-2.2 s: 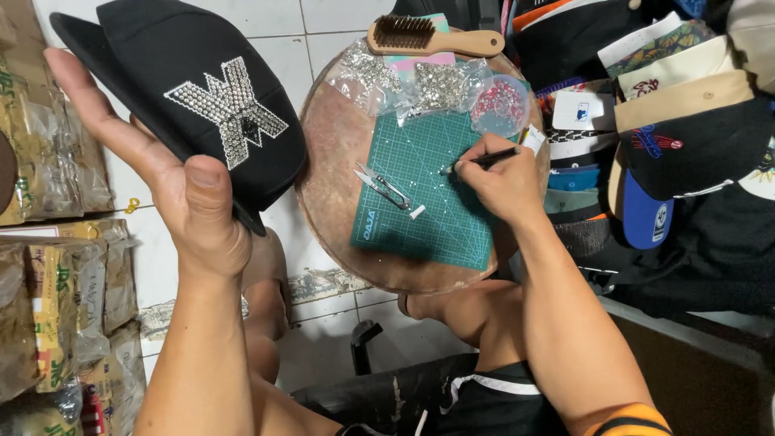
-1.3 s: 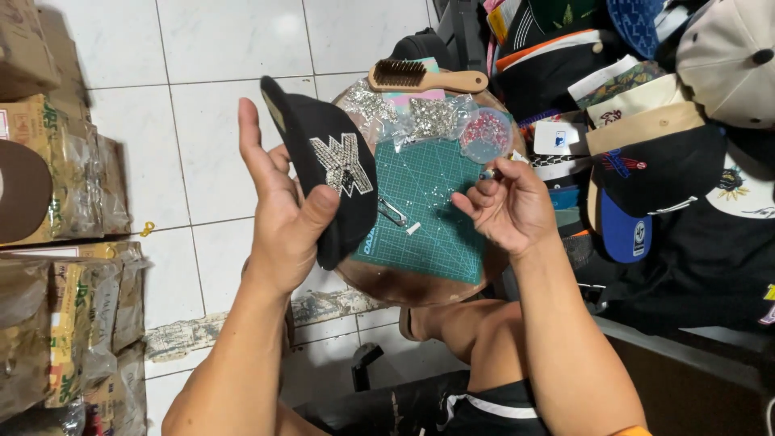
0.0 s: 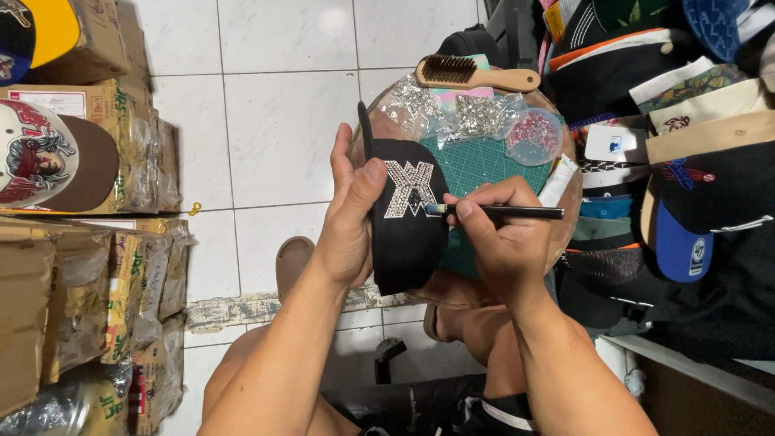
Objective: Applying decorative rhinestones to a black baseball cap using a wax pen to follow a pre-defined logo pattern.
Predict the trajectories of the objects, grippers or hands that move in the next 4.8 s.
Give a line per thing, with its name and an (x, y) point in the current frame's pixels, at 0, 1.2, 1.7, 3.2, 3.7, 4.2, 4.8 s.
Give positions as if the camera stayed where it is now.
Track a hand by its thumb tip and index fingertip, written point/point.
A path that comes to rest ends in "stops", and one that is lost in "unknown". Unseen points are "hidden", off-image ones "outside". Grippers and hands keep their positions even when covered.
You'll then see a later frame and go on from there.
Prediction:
black wax pen: (496, 211) (473, 217) (467, 216) (472, 205) (468, 205) (468, 205) (594, 163)
left hand: (373, 163)/(344, 129) (387, 181)/(338, 123) (390, 180)/(339, 122) (374, 166)/(342, 133) (379, 169)/(340, 133) (381, 168)/(341, 130) (364, 166)/(333, 129)
right hand: (465, 201)/(472, 204) (446, 208)/(457, 213) (442, 207)/(453, 212) (448, 198)/(454, 201) (444, 199)/(451, 202) (440, 199)/(448, 203) (600, 146)/(576, 158)

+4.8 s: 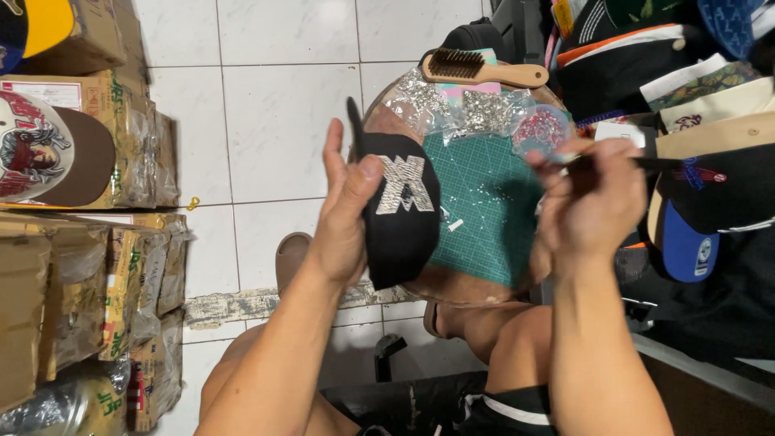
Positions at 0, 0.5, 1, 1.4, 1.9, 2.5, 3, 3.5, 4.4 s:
black baseball cap with rhinestone logo: (400, 203) (338, 183) (336, 193) (340, 198) (351, 197) (351, 193) (352, 193) (355, 195) (344, 192)
black wax pen: (612, 162) (468, 147) (431, 165) stops
metal thread snips: hidden (425, 201) (416, 196) (427, 176) (399, 200) (414, 194) (441, 202) (439, 201) (433, 208)
left hand: (370, 163)/(336, 124) (285, 142)/(266, 104) (269, 133)/(257, 111) (290, 144)/(270, 118) (326, 157)/(285, 113) (320, 155)/(280, 115) (325, 155)/(279, 113) (331, 157)/(280, 114) (317, 153)/(267, 114)
right hand: (610, 144)/(585, 156) (445, 167)/(458, 140) (418, 210)/(426, 181) (421, 177)/(418, 175) (394, 199)/(389, 203) (411, 193)/(399, 197) (433, 206)/(413, 183) (432, 184)/(417, 186) (411, 224)/(414, 150)

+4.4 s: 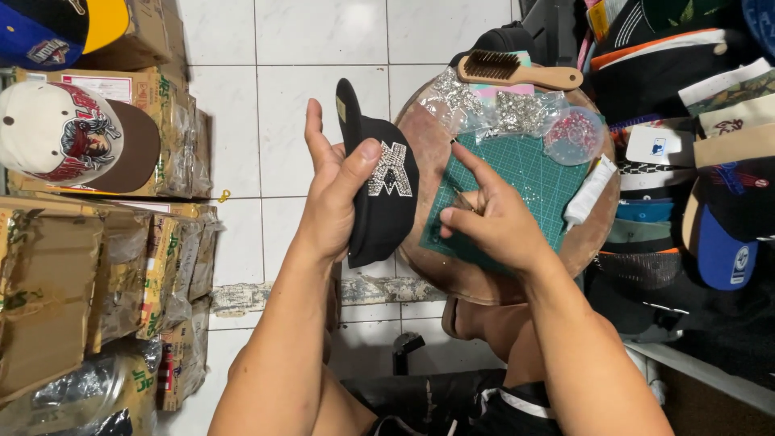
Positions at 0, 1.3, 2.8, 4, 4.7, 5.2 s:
black baseball cap with rhinestone logo: (383, 184) (387, 180) (392, 176) stops
metal thread snips: (466, 203) (430, 197) stops
left hand: (364, 144)/(313, 109) (374, 150)/(316, 108) (391, 166)/(320, 107) (390, 165)/(323, 108) stops
right hand: (444, 218)/(450, 147) (424, 201)/(478, 118) (424, 202)/(469, 118) stops

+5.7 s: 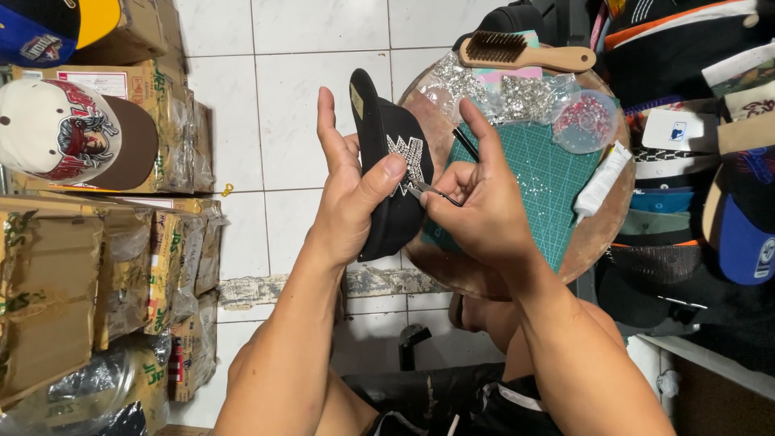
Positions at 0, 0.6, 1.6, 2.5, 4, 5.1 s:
black baseball cap with rhinestone logo: (395, 172) (395, 170) (393, 169) (386, 168) (391, 167) (308, 143)
left hand: (393, 164)/(323, 101) (395, 164)/(323, 99) (385, 149)/(322, 92) (365, 141)/(312, 87) (385, 150)/(321, 85) (272, 129)/(206, 87)
right hand: (428, 197)/(467, 104) (430, 197)/(469, 105) (424, 195)/(470, 109) (431, 183)/(473, 109) (424, 185)/(468, 107) (479, 156)/(483, 136)

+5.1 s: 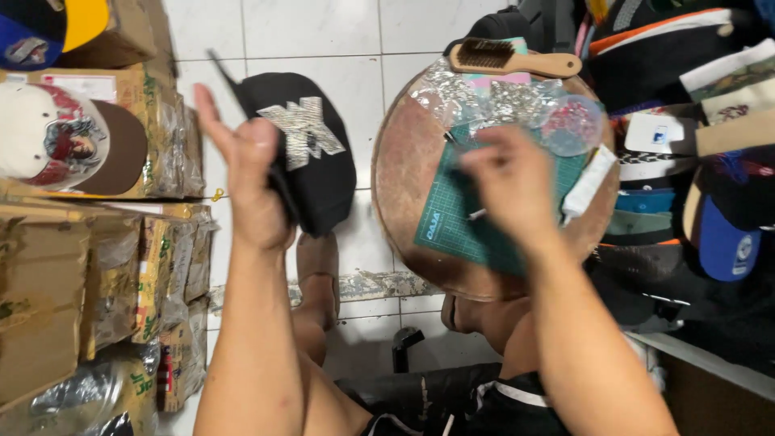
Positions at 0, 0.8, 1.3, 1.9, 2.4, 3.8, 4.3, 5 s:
black baseball cap with rhinestone logo: (303, 148) (290, 145) (300, 144) (307, 145) (311, 147) (335, 142) (334, 142) (345, 148)
black wax pen: (468, 160) (468, 160) (468, 160) (468, 160) (471, 161) (525, 177) (515, 181) (548, 164)
left hand: (268, 134)/(200, 92) (228, 131)/(186, 90) (238, 132)/(194, 86) (249, 131)/(205, 84) (255, 131)/(213, 81) (292, 121)/(239, 74) (290, 121)/(240, 75) (303, 121)/(251, 76)
right hand: (471, 160)/(475, 140) (497, 145)/(494, 155) (529, 146)/(523, 132) (521, 128)/(518, 143) (476, 169)/(486, 173) (509, 182)/(504, 181) (502, 189)/(496, 188) (526, 167)/(530, 169)

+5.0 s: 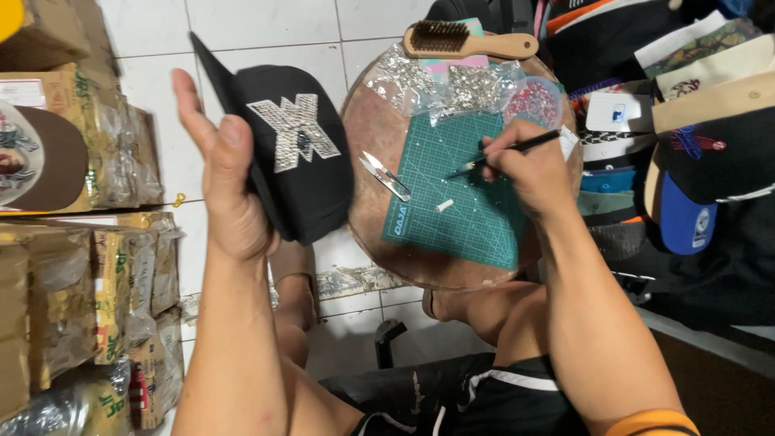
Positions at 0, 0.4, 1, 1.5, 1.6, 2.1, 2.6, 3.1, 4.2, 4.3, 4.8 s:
black baseball cap with rhinestone logo: (291, 148) (352, 174) (363, 183) (356, 180) (355, 181) (359, 180) (361, 180) (363, 180) (364, 178) (366, 178) (346, 175)
black wax pen: (509, 151) (489, 165) (448, 180) (439, 180) (439, 180) (449, 180) (440, 182) (441, 182) (444, 184) (440, 185) (602, 113)
left hand: (231, 124)/(179, 74) (303, 149)/(268, 104) (327, 150)/(277, 101) (333, 153)/(276, 105) (335, 154)/(277, 103) (338, 156)/(278, 104) (337, 154)/(278, 105) (330, 151)/(278, 106) (320, 150)/(288, 101) (319, 151)/(288, 103) (284, 144)/(261, 95)
right hand: (489, 154)/(493, 156) (469, 171)/(464, 164) (419, 177)/(423, 174) (411, 175)/(412, 172) (411, 175)/(413, 171) (418, 173)/(420, 172) (414, 176)/(416, 172) (414, 176)/(414, 173) (416, 179)/(415, 174) (410, 179)/(410, 176) (598, 107)/(599, 106)

